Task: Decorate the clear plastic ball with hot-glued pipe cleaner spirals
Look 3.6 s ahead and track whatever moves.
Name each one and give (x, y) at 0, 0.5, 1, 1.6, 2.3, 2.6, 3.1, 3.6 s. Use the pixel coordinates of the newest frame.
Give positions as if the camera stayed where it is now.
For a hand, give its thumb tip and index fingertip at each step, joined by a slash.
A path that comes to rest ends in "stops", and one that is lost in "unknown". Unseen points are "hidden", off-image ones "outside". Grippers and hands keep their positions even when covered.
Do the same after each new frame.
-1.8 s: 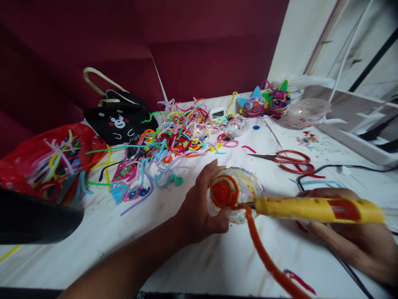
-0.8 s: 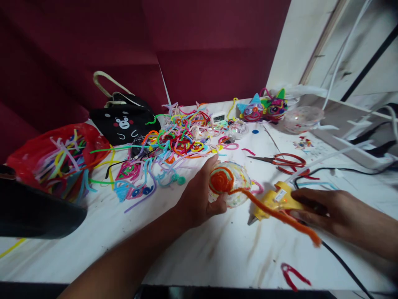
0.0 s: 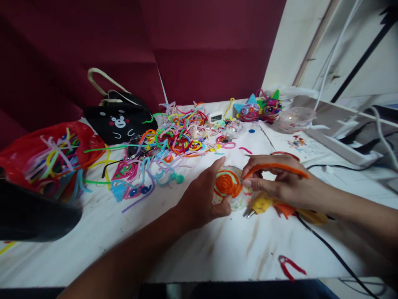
clear plastic ball with orange spiral: (231, 189) (229, 189) (225, 191) (222, 191) (221, 191) (214, 192) (217, 189) (220, 189)
orange pipe cleaner: (258, 168) (244, 160) (235, 165) (229, 168) (228, 170) (229, 175) (233, 179) (234, 178)
left hand: (227, 201)/(224, 159) (224, 201)/(226, 161) (217, 202)/(223, 162) (220, 200)/(222, 159) (226, 207)/(217, 181) (216, 211)/(216, 177) (217, 204)/(216, 176) (221, 193)/(217, 181)
right hand: (245, 186)/(244, 182) (236, 183)/(239, 178) (232, 183)/(233, 179) (229, 184)/(227, 177) (228, 186)/(224, 178) (224, 190)/(225, 183) (227, 189)/(230, 187) (231, 187)/(232, 187)

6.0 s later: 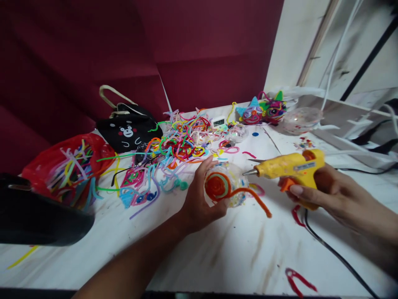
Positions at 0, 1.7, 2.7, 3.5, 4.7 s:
yellow hot glue gun: (297, 169) (293, 188) (297, 193) (299, 193) hidden
left hand: (226, 201)/(212, 160) (231, 204)/(215, 162) (232, 206)/(215, 163) stops
right hand: (288, 190)/(284, 175) (286, 205)/(291, 197) (288, 210)/(292, 199) (291, 208)/(294, 206) unknown

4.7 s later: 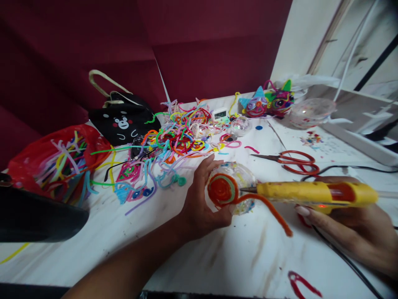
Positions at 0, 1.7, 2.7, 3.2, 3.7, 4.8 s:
clear plastic ball with orange spiral: (232, 189) (234, 191) (238, 198) (235, 193) stops
orange pipe cleaner: (255, 197) (258, 202) (264, 215) (259, 204) (258, 201) (258, 200)
left hand: (235, 208)/(217, 160) (235, 214)/(215, 160) (236, 223)/(219, 164) (234, 215)/(215, 159) (235, 213)/(214, 158) (238, 212)/(213, 156)

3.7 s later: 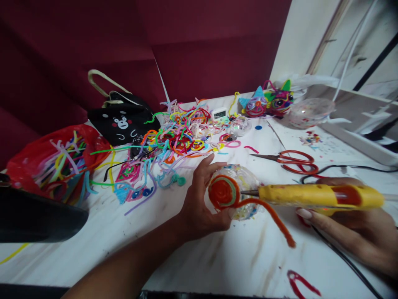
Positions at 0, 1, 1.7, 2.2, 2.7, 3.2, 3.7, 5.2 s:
clear plastic ball with orange spiral: (234, 192) (234, 191) (235, 194) (239, 197) (227, 188) (231, 197) (234, 199) (224, 201)
yellow hot glue gun: (316, 197) (317, 202) (318, 194) (320, 187) (293, 202) (292, 219) stops
orange pipe cleaner: (257, 201) (257, 200) (260, 205) (265, 213) (250, 193) (253, 205) (251, 188) (230, 182)
left hand: (234, 213)/(214, 158) (238, 212)/(212, 156) (236, 214)/(214, 158) (237, 220)/(217, 160) (228, 204)/(213, 153) (233, 214)/(218, 157) (231, 218)/(223, 160) (224, 213)/(222, 161)
right hand: (302, 210)/(311, 195) (306, 214)/(305, 208) unknown

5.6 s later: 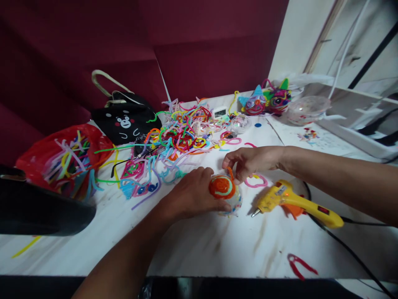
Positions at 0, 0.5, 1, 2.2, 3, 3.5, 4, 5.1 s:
clear plastic ball with orange spiral: (225, 193) (222, 190) (223, 188) (221, 190) (221, 190) (221, 190) (222, 193) (227, 183)
orange pipe cleaner: (231, 175) (232, 176) (232, 180) (227, 182) (227, 182) (221, 182) (220, 184) (217, 169)
left hand: (232, 209)/(216, 183) (220, 204)/(218, 173) (231, 197)/(222, 181) (226, 191)/(217, 183) (227, 190)/(217, 181) (223, 192)/(218, 168) (223, 195)/(219, 162) (224, 174)/(213, 149)
right hand: (236, 187)/(226, 173) (237, 189)/(228, 176) (233, 194)/(232, 180) (230, 193)/(230, 180) (231, 192)/(231, 181) (268, 187)/(268, 182) (308, 203)/(302, 202) unknown

